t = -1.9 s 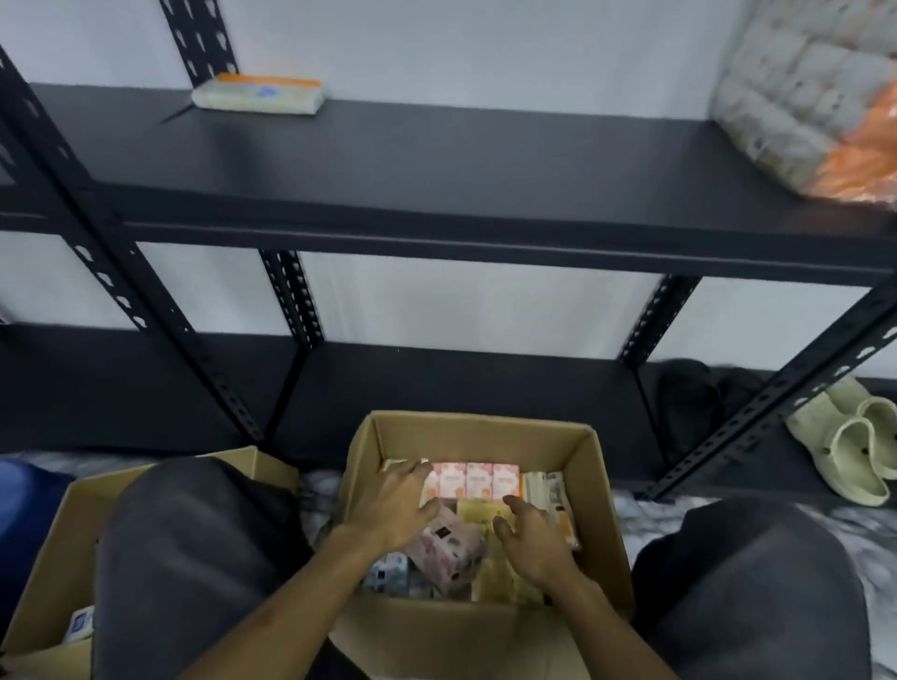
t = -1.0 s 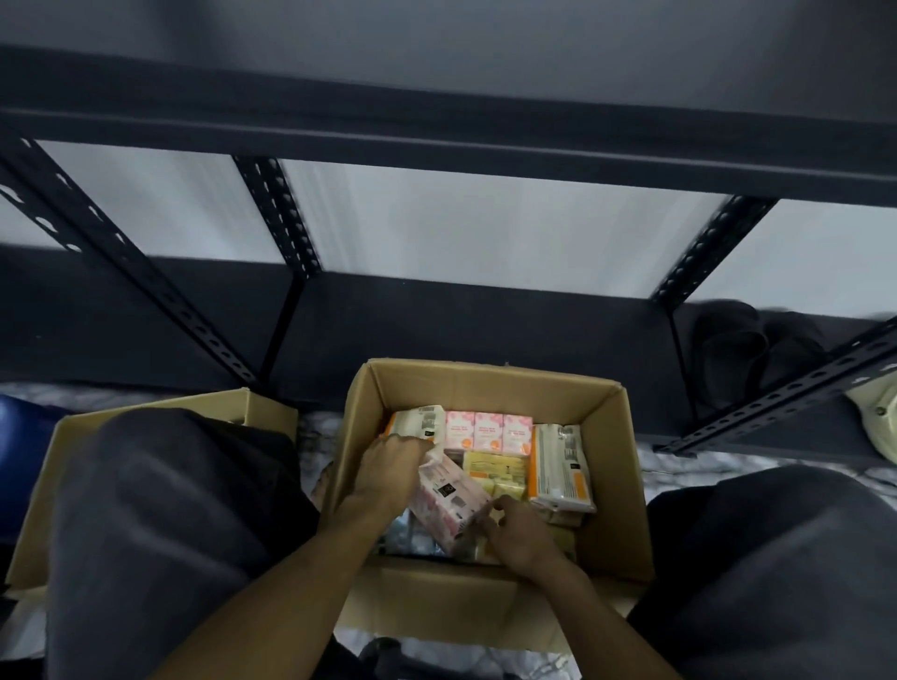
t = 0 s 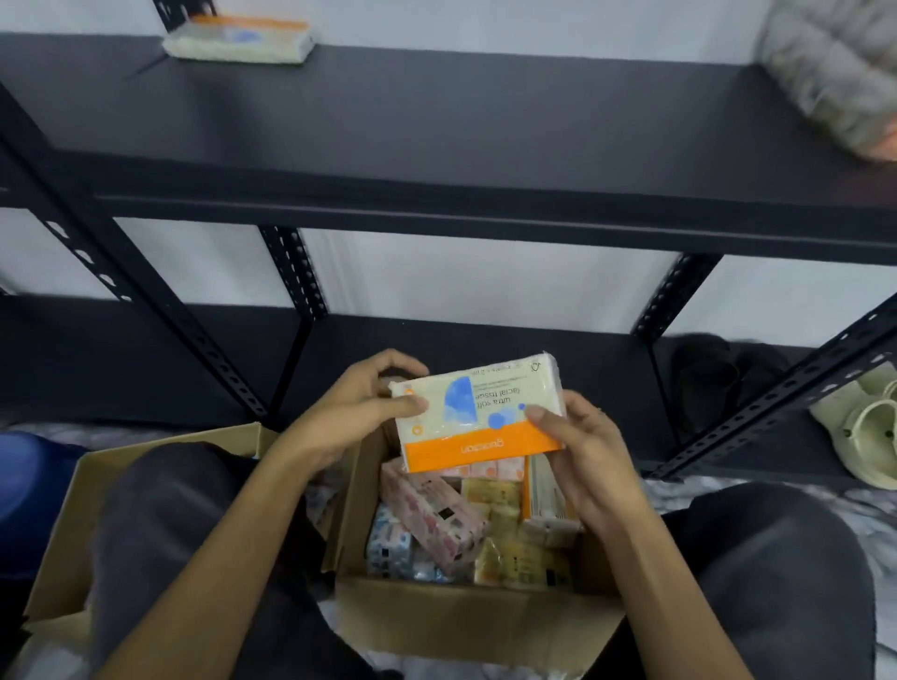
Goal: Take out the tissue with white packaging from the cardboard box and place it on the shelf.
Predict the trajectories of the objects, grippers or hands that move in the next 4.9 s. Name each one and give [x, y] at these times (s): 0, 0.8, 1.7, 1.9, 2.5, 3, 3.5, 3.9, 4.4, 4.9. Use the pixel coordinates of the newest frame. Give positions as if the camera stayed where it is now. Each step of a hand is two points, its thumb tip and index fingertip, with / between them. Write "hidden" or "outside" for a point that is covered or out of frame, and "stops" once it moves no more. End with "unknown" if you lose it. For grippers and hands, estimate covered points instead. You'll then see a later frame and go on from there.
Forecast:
white tissue pack with orange stripe: [479, 412] [523, 212] [513, 165] [512, 156] [515, 154] [483, 148] [387, 114] [325, 84] [234, 10] [220, 25]
left hand: [425, 405]/[424, 382] [447, 195]/[420, 157] [508, 109]/[511, 106] [497, 122]/[503, 102] [512, 114]/[514, 93] [364, 89]/[359, 71] [203, 89]/[183, 78] [208, 97]/[169, 72] stops
right hand: [530, 415]/[525, 399] [616, 207]/[632, 195] [520, 114]/[516, 113] [531, 118]/[525, 107] [526, 123]/[520, 112] [496, 113]/[494, 107] [343, 116]/[365, 73] [282, 94]/[299, 51] [196, 14]/outside [184, 39]/[216, 14]

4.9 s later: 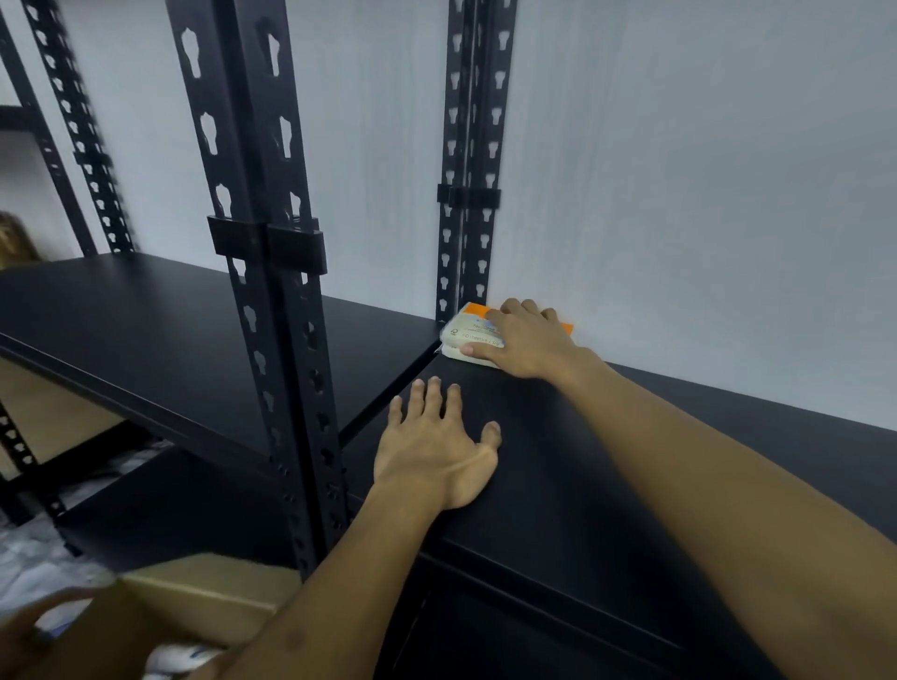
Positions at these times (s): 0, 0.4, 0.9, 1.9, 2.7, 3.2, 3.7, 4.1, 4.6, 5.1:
white tissue pack with orange stripe: [491, 328] [490, 330] [493, 326] [512, 335] stops
left hand: [490, 419]/[452, 378] [491, 418]/[452, 377] [491, 417]/[452, 376] [482, 453]/[453, 419] outside outside outside outside outside outside
right hand: [465, 346]/[490, 319] [468, 347]/[477, 316] [469, 334]/[488, 309] [810, 609]/[792, 543] outside outside outside outside outside outside

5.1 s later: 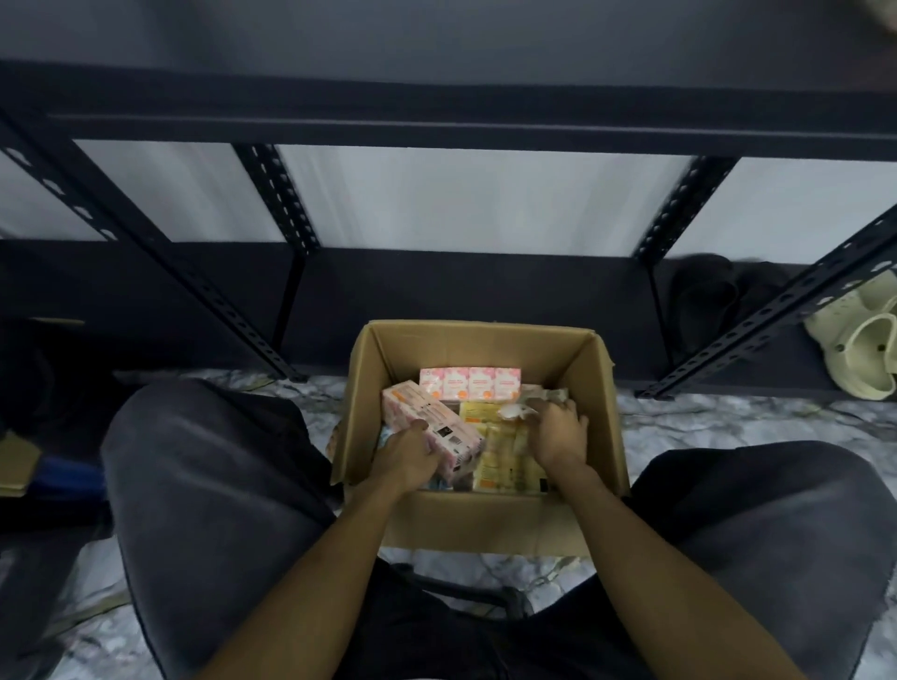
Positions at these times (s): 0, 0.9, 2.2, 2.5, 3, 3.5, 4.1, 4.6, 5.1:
white tissue pack with orange stripe: [544, 404] [460, 359] [479, 33] [478, 43] [481, 35] [462, 39] [392, 6] outside outside
left hand: [440, 445]/[429, 424] [423, 338]/[418, 347] outside outside outside outside outside outside outside
right hand: [533, 419]/[526, 402] [504, 363]/[509, 359] outside outside outside outside/[519, 18] [328, 14]/outside outside outside

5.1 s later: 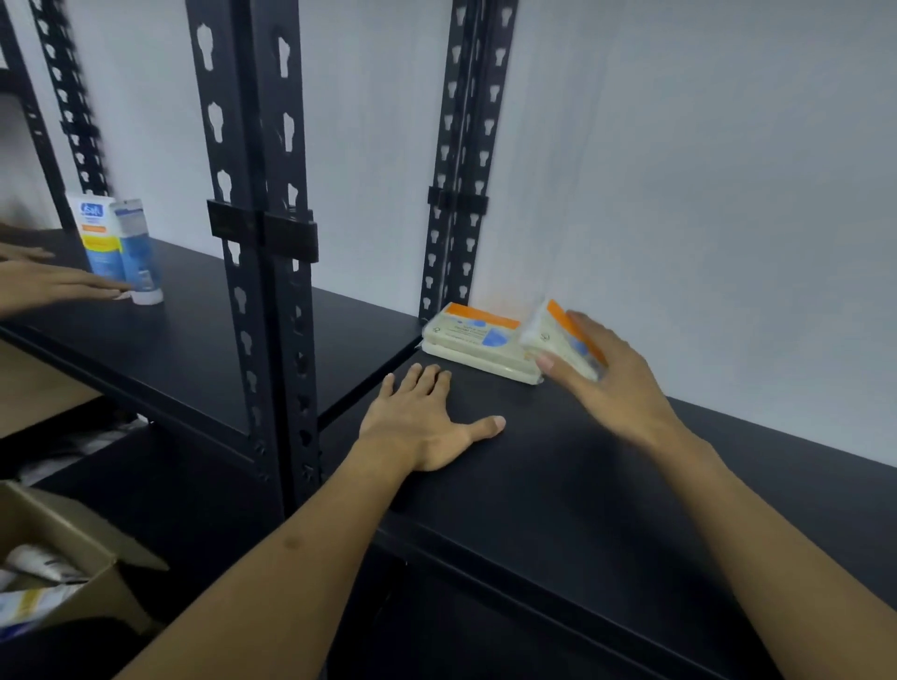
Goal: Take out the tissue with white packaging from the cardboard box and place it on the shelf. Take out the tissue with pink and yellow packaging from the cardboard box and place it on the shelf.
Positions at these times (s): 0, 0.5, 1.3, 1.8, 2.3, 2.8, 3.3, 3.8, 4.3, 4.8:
white tissue pack with orange stripe: [563, 341] [480, 321] [477, 320] [493, 323] stops
left hand: [501, 418]/[446, 367] [494, 410]/[446, 367] [494, 409]/[448, 365] [496, 410]/[449, 365] [469, 420]/[438, 395] outside/[547, 584] outside outside outside outside
right hand: [542, 357]/[566, 311] [449, 334]/[474, 303] [474, 311]/[488, 287] [639, 430]/[647, 417] [738, 557]/[729, 531] outside outside outside outside outside

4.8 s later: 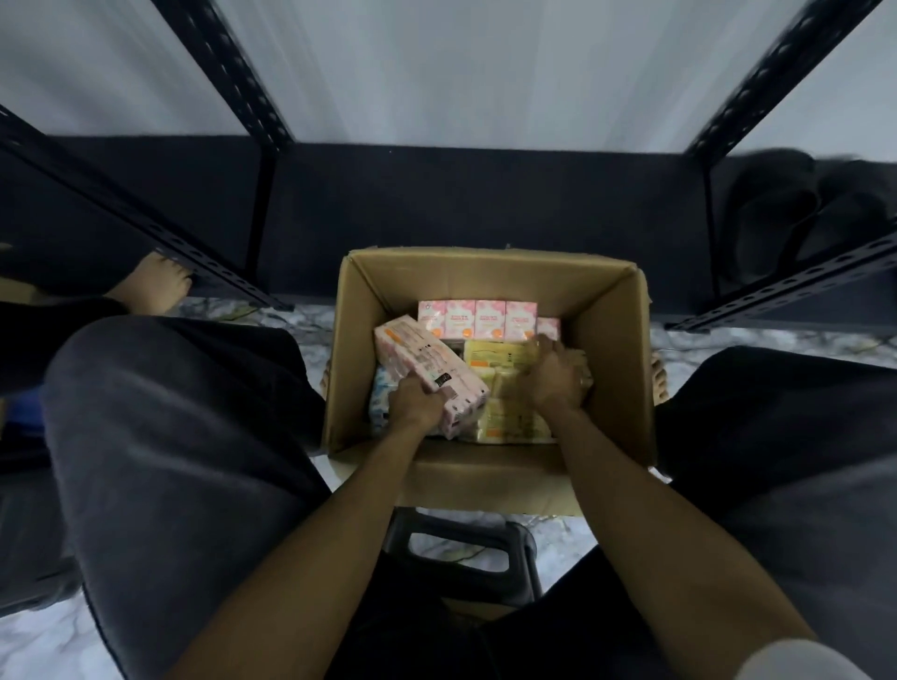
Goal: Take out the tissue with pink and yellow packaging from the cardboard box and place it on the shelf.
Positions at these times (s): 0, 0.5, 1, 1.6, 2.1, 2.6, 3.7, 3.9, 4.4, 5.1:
pink tissue multipack: [430, 370] [425, 371] [431, 368] [421, 360] hidden hidden outside outside outside outside
yellow tissue multipack: [521, 369] [522, 376] [522, 374] [534, 336] hidden outside outside outside outside outside
left hand: [446, 390]/[433, 380] [419, 386]/[411, 368] [443, 386]/[423, 375] [426, 365]/[398, 305] unknown
right hand: [523, 377]/[543, 339] [536, 384]/[532, 369] [524, 382]/[525, 368] [553, 344]/[553, 326] unknown

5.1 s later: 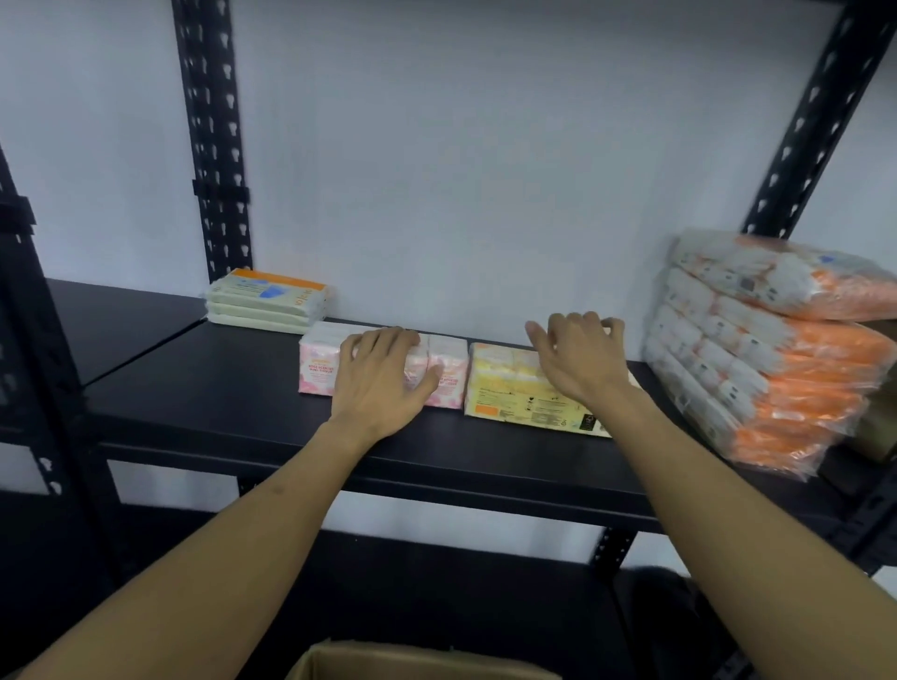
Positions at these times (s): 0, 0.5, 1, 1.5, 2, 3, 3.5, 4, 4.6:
pink tissue multipack: [384, 366] [386, 366] [396, 364] [394, 365] [394, 380] [388, 324] [402, 369] [401, 364] [404, 328]
yellow tissue multipack: [554, 393] [556, 384] [555, 382] [556, 384] [558, 383] [563, 385] [566, 386] [560, 385] [530, 345]
left hand: [435, 367]/[414, 346] [432, 365]/[411, 323] [435, 417]/[412, 362] [428, 374]/[416, 326] [418, 425]/[410, 366] [355, 275]/[334, 241] [355, 353]/[318, 330] [451, 382]/[430, 331] [447, 343]/[431, 302]
right hand: [538, 324]/[558, 352] [535, 364]/[555, 369] [521, 371]/[542, 357] [522, 370]/[542, 355] [523, 371]/[542, 356] [530, 372]/[549, 358] [531, 380]/[549, 364] [512, 398]/[535, 344] [491, 355]/[510, 315]

